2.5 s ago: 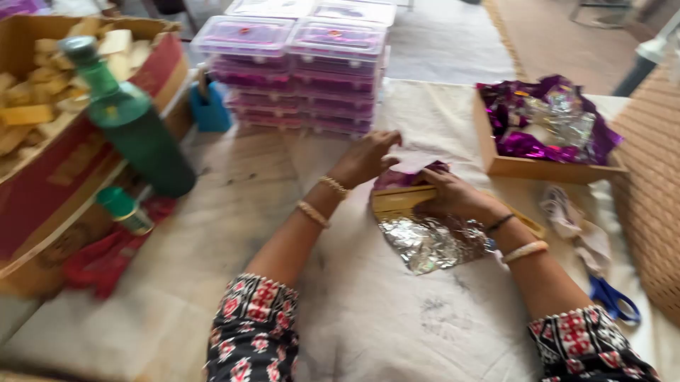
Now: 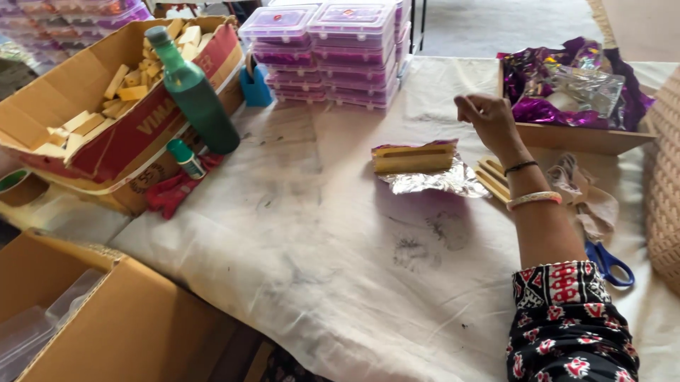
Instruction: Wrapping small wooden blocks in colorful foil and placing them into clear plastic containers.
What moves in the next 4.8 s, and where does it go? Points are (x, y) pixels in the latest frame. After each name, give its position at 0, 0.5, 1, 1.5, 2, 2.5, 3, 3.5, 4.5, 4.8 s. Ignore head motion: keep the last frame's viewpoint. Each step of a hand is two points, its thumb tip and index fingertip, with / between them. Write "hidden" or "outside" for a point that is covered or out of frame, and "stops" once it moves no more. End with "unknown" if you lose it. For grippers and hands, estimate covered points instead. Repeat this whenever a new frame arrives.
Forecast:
clear hinged plastic container: hidden (366, 125) (404, 97) (402, 140) (402, 146) (399, 151) (400, 148) (390, 128) (391, 89) (381, 86)
whitish wiping cloth: (584, 198) (584, 198) (584, 198) (584, 198) (520, 126) (404, 120) (393, 123) (399, 152) (559, 159) (559, 159)
left hand: (58, 183)/(48, 169) (412, 169)/(405, 161) (386, 94)/(372, 72) (385, 140)/(388, 116) (397, 145)/(393, 116) (394, 146)/(391, 109) (395, 144)/(393, 108) (375, 135)/(368, 100) (356, 108)/(357, 88) (411, 140)/(383, 86)
right hand: (453, 103)/(461, 119) (434, 89)/(410, 86) (441, 104)/(456, 73) (513, 136)/(527, 131) (517, 148)/(514, 130) (431, 135)/(425, 129) (415, 141)/(407, 135) (427, 166)/(415, 159) (428, 124)/(428, 117) (392, 150)/(396, 132)

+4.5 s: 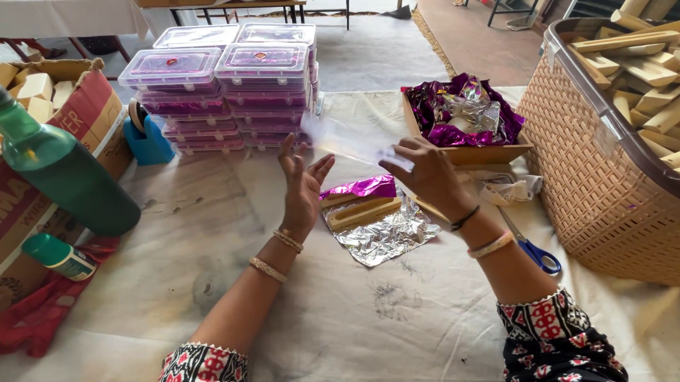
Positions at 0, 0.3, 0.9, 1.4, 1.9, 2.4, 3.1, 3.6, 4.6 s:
clear hinged plastic container: (356, 143) (354, 145) (279, 166) (266, 167) (265, 186) stops
left hand: (303, 159)/(295, 135) (373, 188)/(332, 135) (257, 156)/(251, 144) (237, 163)/(206, 143) (328, 181)/(326, 176) (335, 199)/(337, 183) (340, 196)/(340, 194) (344, 223)/(343, 198) (348, 214)/(348, 199)
right hand: (381, 167)/(378, 159) (351, 199)/(349, 179) (380, 175)/(375, 166) (380, 183)/(378, 171) (376, 193)/(371, 183) (373, 199)/(379, 180) (376, 213)/(374, 185) (384, 207)/(380, 180) (402, 190)/(393, 175)

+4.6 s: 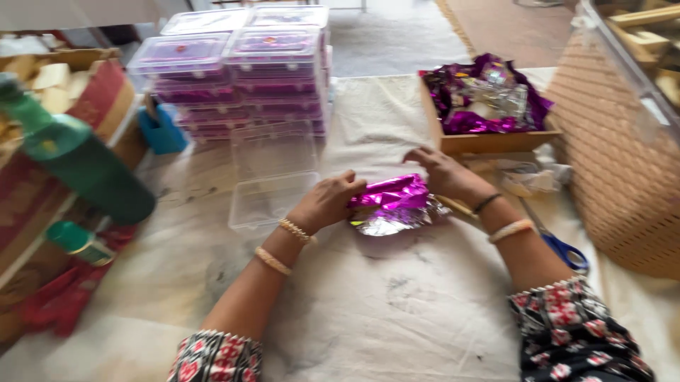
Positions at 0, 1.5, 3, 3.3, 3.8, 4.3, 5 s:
left hand: (359, 204)/(359, 189) (355, 200)/(358, 182) (355, 193)/(356, 182) (349, 188)/(354, 180) (345, 196)/(351, 180) stops
right hand: (415, 180)/(406, 165) (397, 228)/(396, 229) (411, 197)/(408, 173) (411, 194)/(407, 168) (414, 181)/(411, 172) (413, 185)/(406, 161) (403, 184)/(403, 162)

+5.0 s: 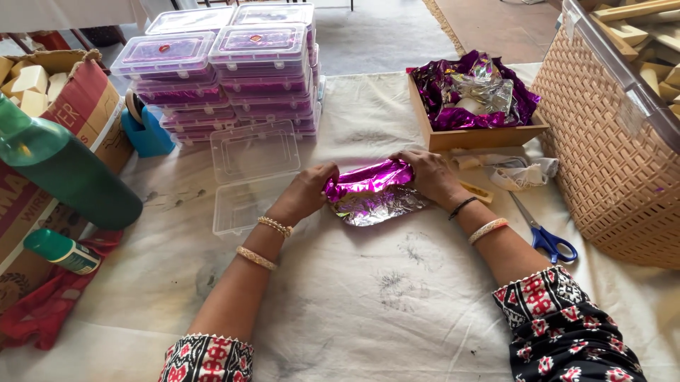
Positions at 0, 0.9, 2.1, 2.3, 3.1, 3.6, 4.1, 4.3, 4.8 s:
purple and silver foil sheet: (373, 192) (376, 192) (372, 198) (373, 197) (360, 194) (358, 194) (358, 195) (356, 190) (368, 199)
left hand: (332, 191)/(336, 176) (334, 189)/(345, 183) (335, 193)/(346, 187) (335, 193)/(346, 188) (385, 221)/(384, 217) (388, 228)/(384, 228) (390, 229)/(385, 230) (388, 222)/(380, 224) (349, 185)/(354, 169)
right hand: (392, 179)/(391, 156) (406, 166)/(401, 148) (384, 187)/(383, 178) (383, 184)/(379, 164) (384, 183)/(373, 163) (371, 189)/(373, 166) stops

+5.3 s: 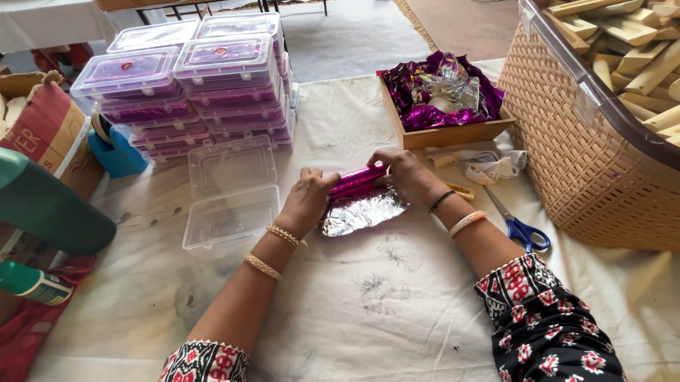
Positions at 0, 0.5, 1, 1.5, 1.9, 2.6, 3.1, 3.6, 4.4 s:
left hand: (322, 190)/(336, 177) (329, 193)/(336, 181) (329, 194)/(337, 179) (331, 196)/(338, 179) (329, 193)/(338, 178) (331, 188)/(338, 174) (340, 190)/(348, 175) (353, 200)/(343, 174) (354, 204)/(346, 184)
right hand: (375, 180)/(371, 166) (375, 178)/(371, 166) (375, 180)/(373, 166) (361, 205)/(359, 196) (366, 184)/(350, 166) (367, 188)/(355, 170) (373, 193)/(367, 174) (375, 193)/(365, 172) (377, 200)/(367, 178)

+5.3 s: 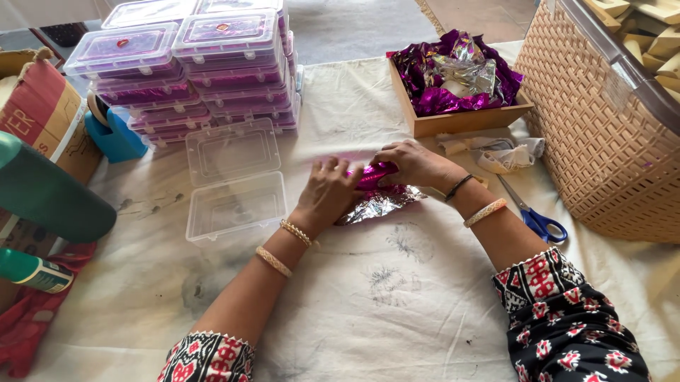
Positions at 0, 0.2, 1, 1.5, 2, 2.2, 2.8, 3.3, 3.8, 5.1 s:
purple and silver foil sheet: (374, 190) (359, 184) (374, 176) (375, 173) (373, 175) (365, 178) (363, 178) (364, 181) (365, 186) (361, 189)
left hand: (366, 190)/(357, 167) (396, 223)/(382, 200) (365, 163)/(368, 156) (368, 160)/(362, 155) (368, 162)/(363, 149) (347, 174)/(345, 163) (336, 172)/(341, 169) (325, 183)/(341, 180) (324, 186)/(341, 182) (326, 183)/(338, 185)
right hand: (382, 180)/(374, 165) (379, 178)/(373, 164) (383, 173)/(375, 163) (383, 158)/(374, 162) (381, 169)/(384, 160) (381, 170)/(385, 162) (378, 162)/(385, 158) (383, 158)/(383, 153) (387, 166)/(382, 167) (393, 195)/(379, 176)

